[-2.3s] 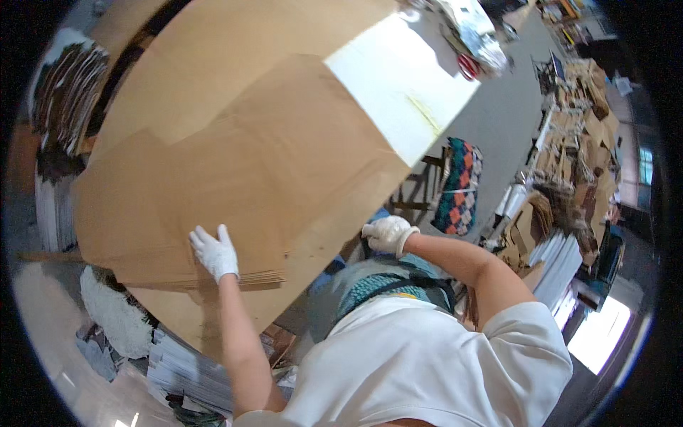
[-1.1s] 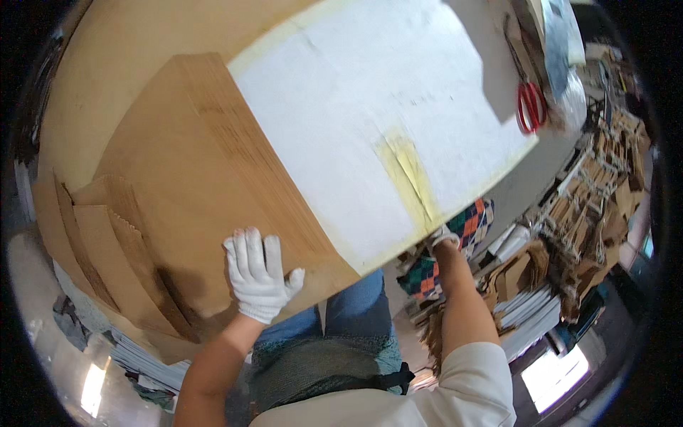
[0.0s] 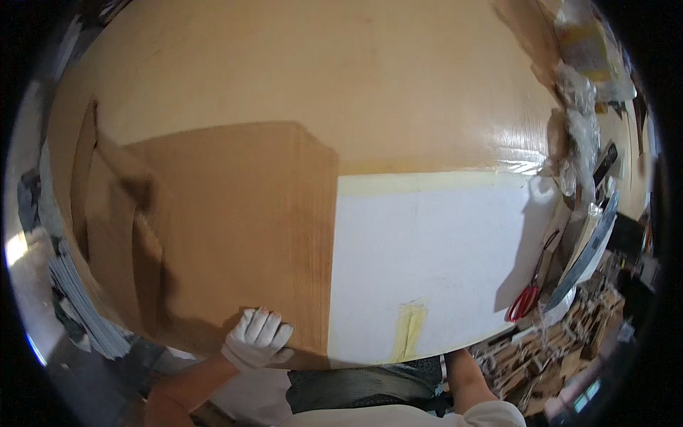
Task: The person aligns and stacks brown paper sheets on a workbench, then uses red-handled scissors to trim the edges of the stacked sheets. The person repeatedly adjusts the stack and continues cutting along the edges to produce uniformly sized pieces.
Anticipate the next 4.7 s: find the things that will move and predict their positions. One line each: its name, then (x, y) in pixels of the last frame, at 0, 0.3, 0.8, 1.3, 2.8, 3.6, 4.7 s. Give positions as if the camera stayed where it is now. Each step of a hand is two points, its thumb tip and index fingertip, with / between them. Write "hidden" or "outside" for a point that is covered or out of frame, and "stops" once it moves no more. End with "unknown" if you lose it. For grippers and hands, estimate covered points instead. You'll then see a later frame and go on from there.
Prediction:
stack of brown paper sheets: (82, 181) (82, 181) (82, 181) (82, 181) (59, 187) (98, 169) (269, 313)
stack of brown paper sheets: (245, 230) (245, 230) (224, 220) (246, 224) (189, 363) stops
left hand: (291, 348)/(282, 328) (295, 344)/(284, 316) (349, 312)/(327, 309) (370, 293)/(361, 287) (123, 280)/(108, 279) (116, 287)/(109, 282) (203, 336)/(213, 314)
right hand: (441, 344)/(434, 324) (450, 313)/(444, 292) (444, 329)/(436, 312) (317, 153)/(319, 116) (99, 170)/(78, 167) (188, 153)/(185, 147) (318, 350)/(289, 345)

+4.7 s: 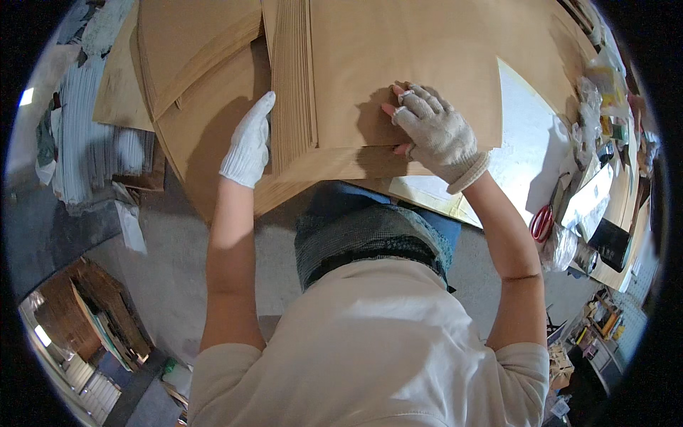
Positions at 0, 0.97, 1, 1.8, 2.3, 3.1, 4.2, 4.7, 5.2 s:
stack of brown paper sheets: (390, 75) (366, 116) (366, 118) (397, 40) (376, 23) (360, 29) (499, 64) (495, 51) (492, 57)
left hand: (274, 92)/(284, 94) (269, 99)/(277, 91) (268, 99)/(277, 91) (278, 95)/(278, 93) (296, 84)/(291, 79) (248, 96)/(246, 86) (396, 56)/(391, 82) (377, 3)/(368, 15) unknown
right hand: (402, 145)/(393, 109) (506, 120)/(501, 118) (495, 126)/(489, 125) (516, 98)/(508, 96) (463, 56)/(461, 49) (425, 97)/(422, 100) (535, 138)/(536, 131) (532, 135)/(536, 139) (530, 148)/(546, 149)

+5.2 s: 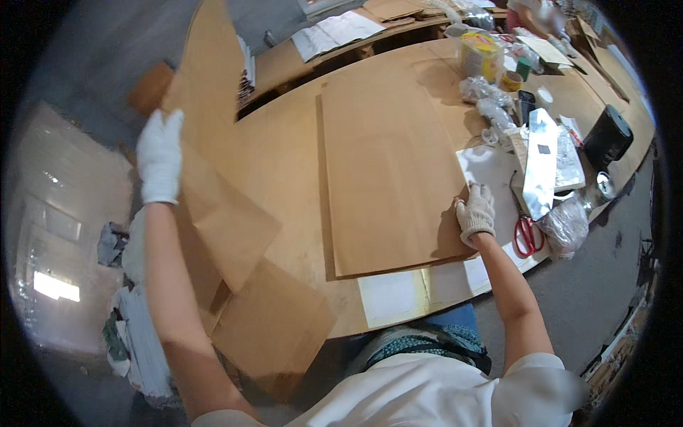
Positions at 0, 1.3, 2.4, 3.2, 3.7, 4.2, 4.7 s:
stack of brown paper sheets: (193, 254) (193, 254) (198, 292) (271, 308) (294, 295) (279, 290) (257, 274)
left hand: (179, 110)/(171, 114) (281, 294)/(267, 285) (281, 306)/(272, 302) (282, 349)/(276, 345) (280, 353)/(274, 348) (241, 354)/(237, 346) (239, 325)/(240, 322)
right hand: (462, 199)/(474, 183) (372, 198)/(361, 173) (263, 263)/(260, 264) (316, 312)/(298, 309) (344, 173)/(339, 171) (346, 315)/(349, 312) (328, 274)/(326, 263)

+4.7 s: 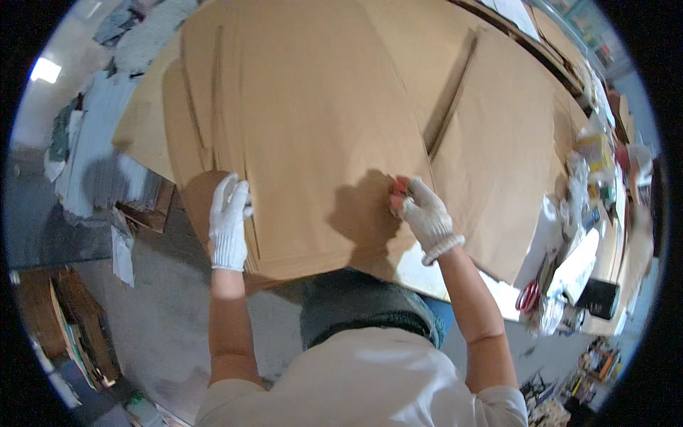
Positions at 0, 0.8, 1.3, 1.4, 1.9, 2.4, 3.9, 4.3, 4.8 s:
stack of brown paper sheets: (326, 139) (313, 141) (367, 153) (409, 159) (453, 152) (483, 167) (523, 133) (520, 131) (525, 127)
left hand: (245, 184)/(241, 178) (224, 184)/(219, 175) (295, 215)/(302, 198) (377, 254)/(385, 253) (377, 144)/(358, 108) (379, 145)/(367, 140) (508, 187)/(520, 159) (441, 249)/(463, 222) (454, 242)/(466, 224)
right hand: (396, 198)/(398, 183) (397, 220)/(417, 207) (480, 156)/(479, 144) (541, 129)/(542, 120) (510, 95)/(515, 77) (470, 266)/(462, 265) (498, 216)/(519, 194) (504, 206)/(515, 167) (505, 194)/(509, 168)

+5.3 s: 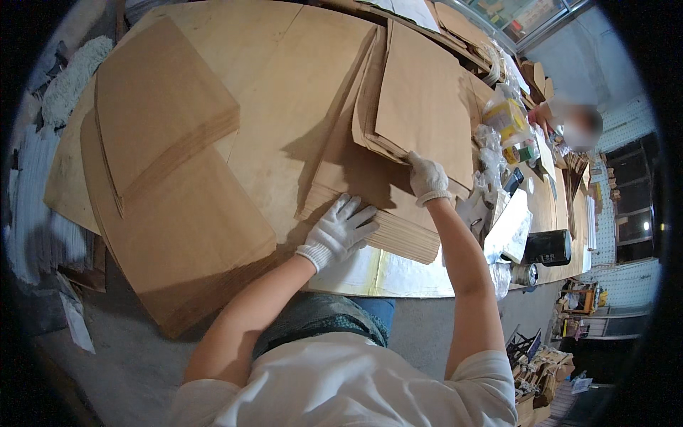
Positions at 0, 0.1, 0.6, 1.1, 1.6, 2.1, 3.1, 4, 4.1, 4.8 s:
stack of brown paper sheets: (379, 203) (379, 203) (386, 180) (392, 163) (404, 138) stops
stack of brown paper sheets: (418, 107) (409, 111) (408, 134) (410, 99) (424, 85) stops
stack of brown paper sheets: (160, 107) (160, 107) (160, 107) (160, 107) (160, 107) (148, 117) (259, 232) (268, 227) (266, 237) (250, 190)
left hand: (366, 243)/(375, 223) (363, 240)/(372, 223) (360, 252)/(368, 237) (388, 190)/(391, 181) (223, 188)/(221, 176) (124, 221)/(116, 217) (183, 227)/(175, 213) (158, 216)/(156, 206) (163, 206)/(162, 193) (169, 183)/(157, 183)
right hand: (416, 166)/(413, 162) (402, 168)/(397, 162) (381, 254)/(383, 229) (410, 184)/(409, 164) (329, 133)/(324, 108) (222, 130)/(210, 118) (329, 282)/(317, 266) (469, 194)/(453, 176) (443, 200)/(424, 186) (321, 289)/(322, 291)

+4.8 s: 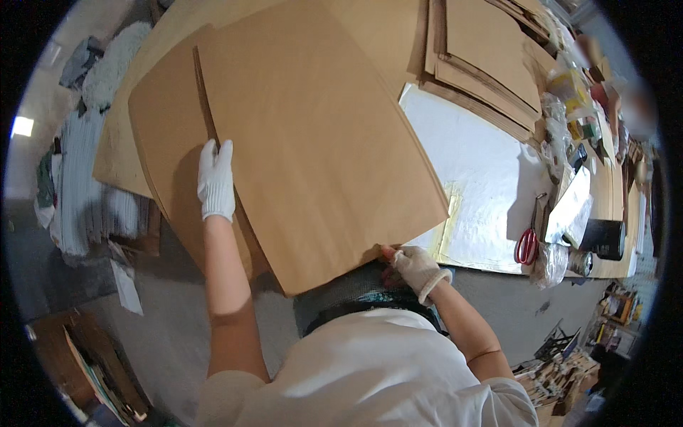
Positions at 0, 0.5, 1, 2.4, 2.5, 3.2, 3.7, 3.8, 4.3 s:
stack of brown paper sheets: (315, 144) (329, 140) (432, 121) (448, 124) stops
single brown paper sheet: hidden hidden hidden (216, 190) (216, 190) (219, 199) (203, 167) (210, 116) (252, 122)
left hand: (227, 140)/(214, 142) (242, 134)/(241, 135) (430, 252)/(433, 256) (409, 285)/(397, 280) (409, 285)/(397, 280) (181, 253)/(181, 251) (165, 215)/(161, 197) (132, 193)/(140, 166) (182, 188)/(198, 171)
right hand: (384, 252)/(384, 254) (387, 222)/(385, 211) (582, 90)/(574, 80) (295, 219)/(271, 206) (298, 217)/(275, 205) (326, 210)/(307, 208) (279, 215)/(262, 198) (290, 162)/(285, 139) (298, 121)/(298, 137)

